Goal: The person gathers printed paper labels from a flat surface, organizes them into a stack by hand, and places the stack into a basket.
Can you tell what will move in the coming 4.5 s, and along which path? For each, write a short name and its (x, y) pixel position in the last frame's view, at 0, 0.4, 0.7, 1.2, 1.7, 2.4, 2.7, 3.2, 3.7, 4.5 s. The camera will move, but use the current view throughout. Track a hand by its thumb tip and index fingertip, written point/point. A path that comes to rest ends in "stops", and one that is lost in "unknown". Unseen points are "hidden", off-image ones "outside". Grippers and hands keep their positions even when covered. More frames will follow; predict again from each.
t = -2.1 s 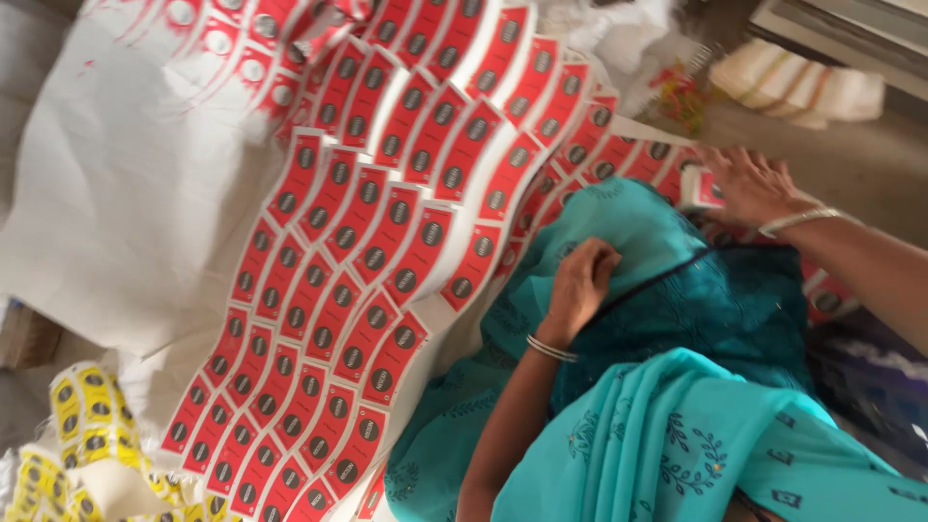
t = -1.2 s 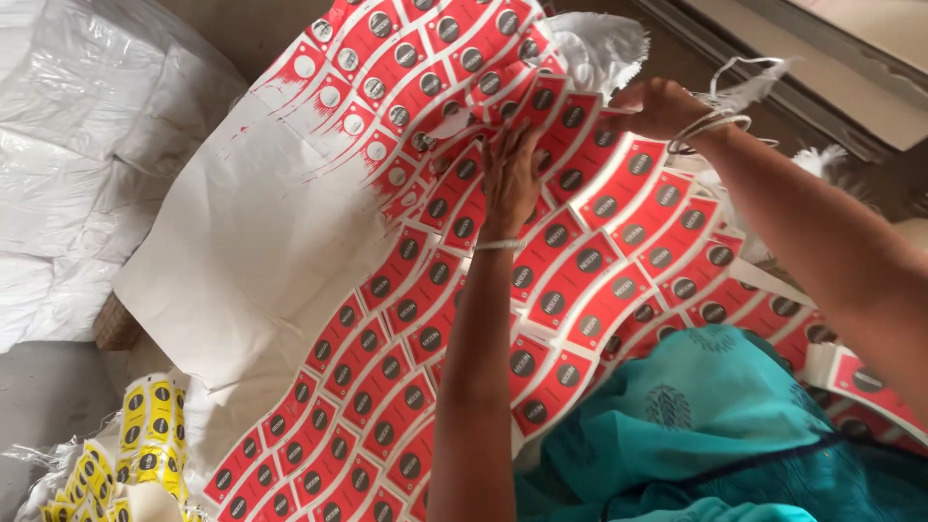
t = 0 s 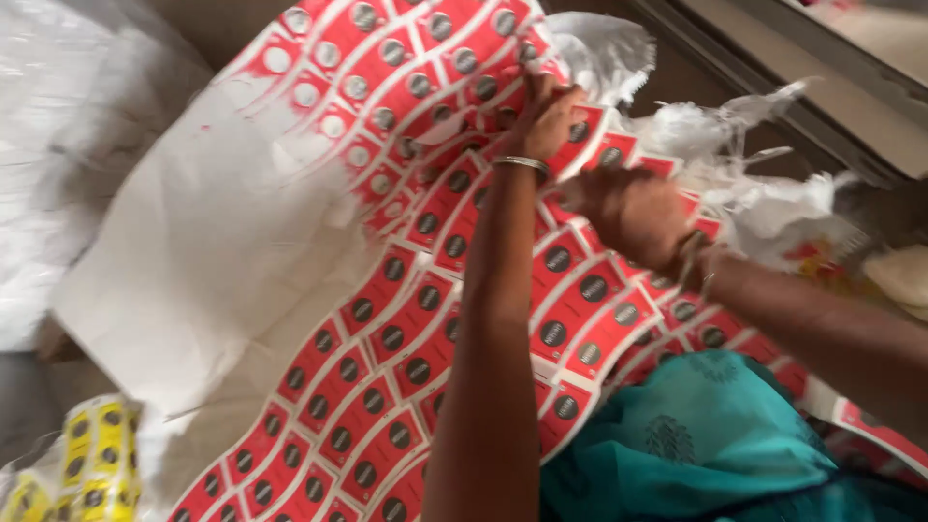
stack of red labels: hidden (592, 171) (741, 197) (572, 267) (587, 286) stops
stack of red labels: hidden hidden hidden hidden (547, 167) (538, 175) (588, 160) (588, 153) (586, 142) hidden
stack of red labels: hidden hidden hidden hidden hidden hidden (479, 104) (478, 78) (515, 221) (510, 240)
left hand: (579, 121)/(576, 106) (572, 118)/(571, 112) (557, 111)/(562, 101) (566, 106)/(576, 82) (526, 125)/(541, 84) (552, 100)/(528, 66) (484, 65)/(456, 60) (470, 85)/(443, 56) (521, 177)/(505, 195) (519, 188)/(501, 197)
right hand: (584, 205)/(585, 193) (602, 173)/(600, 136) (754, 191)/(761, 177) (599, 258)/(602, 232) (549, 153)/(558, 123) (560, 183)/(566, 166) (610, 155)/(613, 134) (611, 148)/(622, 127) (602, 123)/(632, 98) (581, 161)/(600, 138)

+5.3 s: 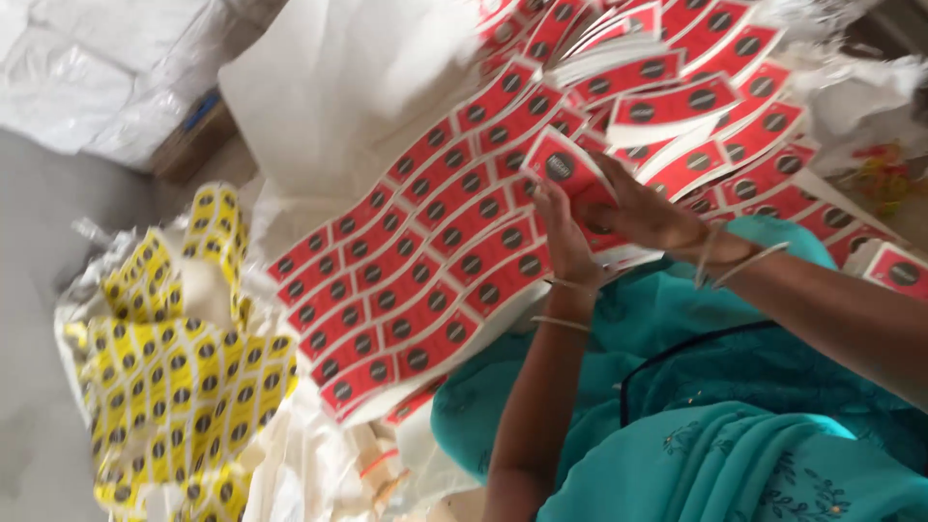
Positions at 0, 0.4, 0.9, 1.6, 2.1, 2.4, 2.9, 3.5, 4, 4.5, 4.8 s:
stack of red labels: (673, 107) (673, 107) (673, 107) (694, 101) (616, 308) (665, 426) (468, 253) (470, 255) (480, 249) (455, 241) (458, 205)
stack of red labels: (573, 174) (541, 187) (571, 165) (562, 181) hidden hidden hidden hidden hidden hidden hidden
left hand: (559, 199)/(529, 170) (555, 204)/(482, 149) (565, 221)/(522, 139) (561, 209)/(524, 173) (587, 305)/(595, 281) (613, 424)/(633, 390) (436, 276)/(409, 233) (510, 273)/(441, 214) (493, 276)/(435, 233) (412, 254)/(388, 262) (510, 135)/(475, 104)
right hand: (580, 205)/(588, 139) (563, 195)/(538, 148) (569, 201)/(593, 122) (737, 86)/(750, 73) (563, 346)/(535, 330) (651, 463)/(559, 360) (516, 275)/(471, 214) (509, 251)/(448, 223) (543, 242)/(489, 198) (576, 114)/(583, 60) (636, 129)/(613, 41)

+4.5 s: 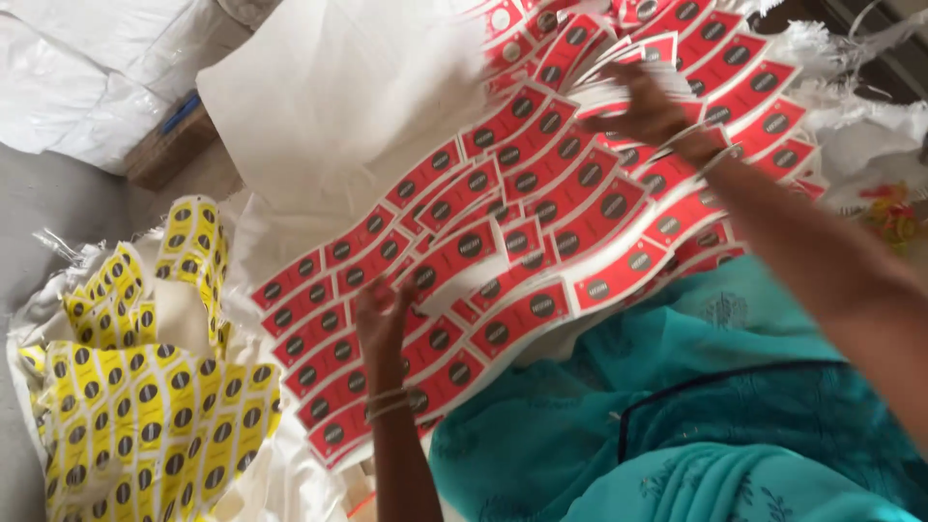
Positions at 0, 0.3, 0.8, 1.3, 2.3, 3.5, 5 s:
stack of red labels: (457, 264) (464, 233) (464, 233) (464, 233) (475, 254) (443, 260) (443, 260)
stack of red labels: (626, 84) (626, 84) (619, 67) (725, 82) (451, 256) hidden hidden
stack of red labels: hidden hidden (570, 59) (570, 59) (570, 59) (570, 59) (592, 76)
left hand: (411, 274)/(386, 281) (515, 159)/(480, 126) (543, 81)/(527, 74) (544, 79)/(510, 58) (417, 252)/(404, 241) (511, 138)/(487, 85) (516, 66)/(510, 59)
right hand: (580, 137)/(588, 83) (639, 153)/(617, 65) (631, 129)/(628, 66) (690, 123)/(680, 105) (460, 242)/(451, 222) (645, 62)/(670, 38) (591, 68)/(571, 45)

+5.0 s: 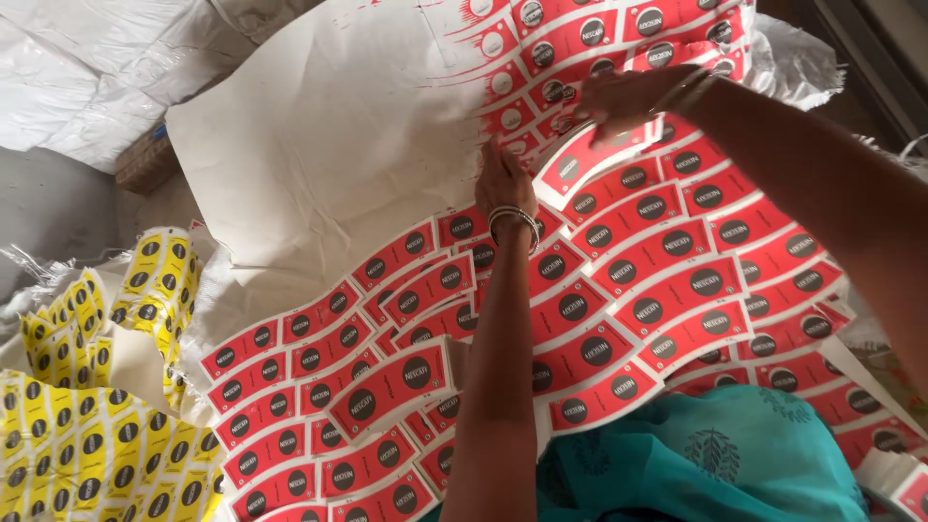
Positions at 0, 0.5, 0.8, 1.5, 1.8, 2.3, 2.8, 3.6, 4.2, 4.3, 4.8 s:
stack of red labels: (594, 152) (585, 150) (584, 150) (607, 177) (574, 172) (767, 146) (788, 478) outside outside outside outside
left hand: (507, 147)/(502, 134) (507, 153)/(505, 156) (506, 154)/(508, 159) (508, 150)/(519, 169) (514, 161)/(516, 177) (512, 146)/(513, 164) (606, 394)/(605, 374) outside outside/(232, 510) outside outside/(217, 508)
right hand: (593, 150)/(574, 118) (606, 172)/(568, 130) (604, 168)/(561, 120) (597, 202)/(569, 143) (591, 210)/(579, 142) (729, 196)/(747, 89) (799, 440)/(774, 358) outside (357, 502)/(267, 469) (359, 491)/(277, 462) outside/(261, 459)

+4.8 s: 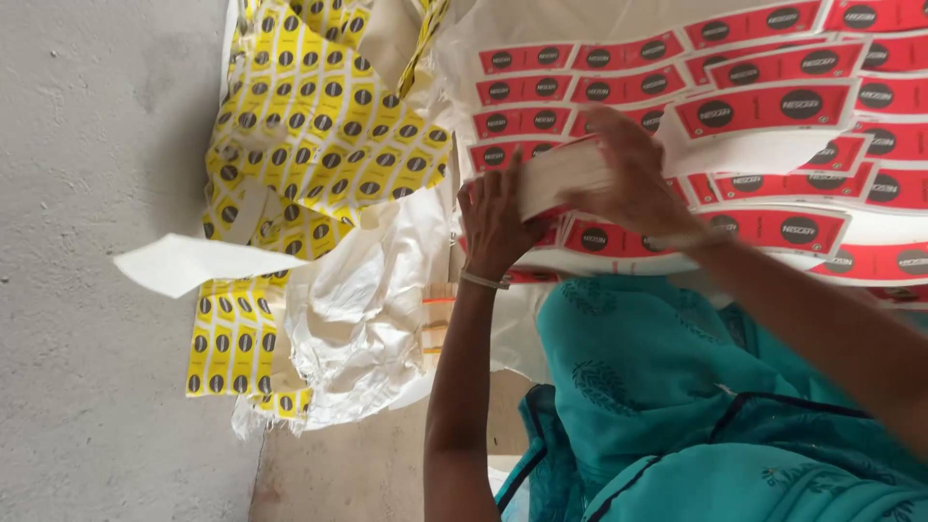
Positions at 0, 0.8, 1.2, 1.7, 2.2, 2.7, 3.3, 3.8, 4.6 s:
stack of red labels: (566, 177) (549, 203) (506, 216) (527, 193) (543, 186) (550, 182) (546, 191) (555, 190) (536, 204)
left hand: (547, 223)/(513, 145) (547, 247)/(499, 165) (494, 251)/(435, 192) (530, 237)/(472, 175) (558, 232)/(490, 148) (564, 219)/(490, 129) (471, 214)/(436, 178) (540, 244)/(504, 171) (542, 242)/(490, 162)
right hand: (563, 211)/(581, 117) (565, 182)/(576, 111) (549, 246)/(511, 168) (559, 228)/(514, 159) (580, 206)/(535, 136) (576, 227)/(566, 155) (590, 219)/(564, 140) (586, 184)/(615, 121) (575, 242)/(574, 169)

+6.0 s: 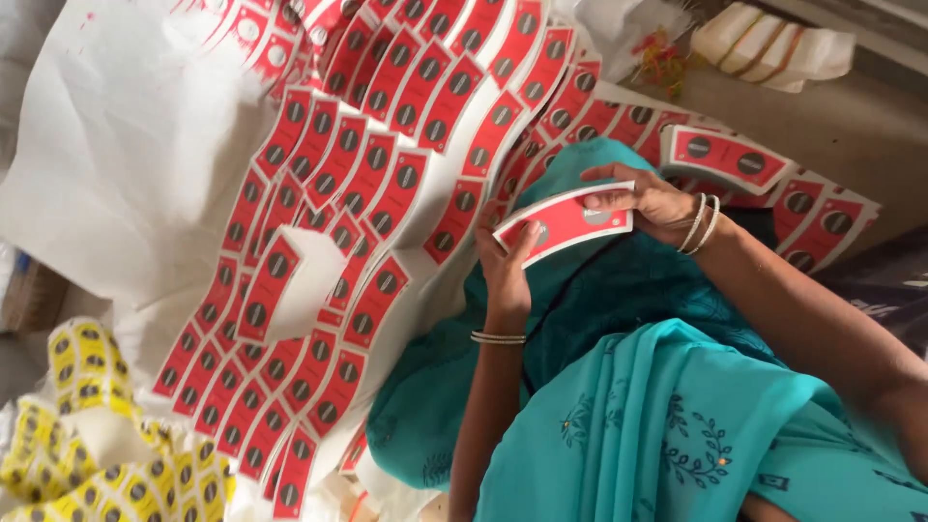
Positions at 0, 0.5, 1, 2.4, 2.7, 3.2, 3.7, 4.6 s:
stack of red labels: (286, 286) (286, 286) hidden (325, 254) (330, 293) (333, 271) (307, 289) (289, 347)
stack of red labels: (568, 222) (465, 281) (338, 261) (350, 153) stops
left hand: (532, 226)/(495, 202) (444, 299)/(415, 279) (309, 270)/(303, 261) (281, 296)/(303, 285) (372, 350)/(260, 294) (363, 313)/(268, 278) (335, 326)/(213, 300) (319, 376)/(231, 370)
right hand: (598, 196)/(582, 178) (501, 271)/(484, 235) (360, 270)/(284, 210) (326, 225)/(348, 212) (371, 302)/(320, 242) (370, 284)/(315, 204) (377, 291)/(289, 242) (359, 333)/(254, 315)

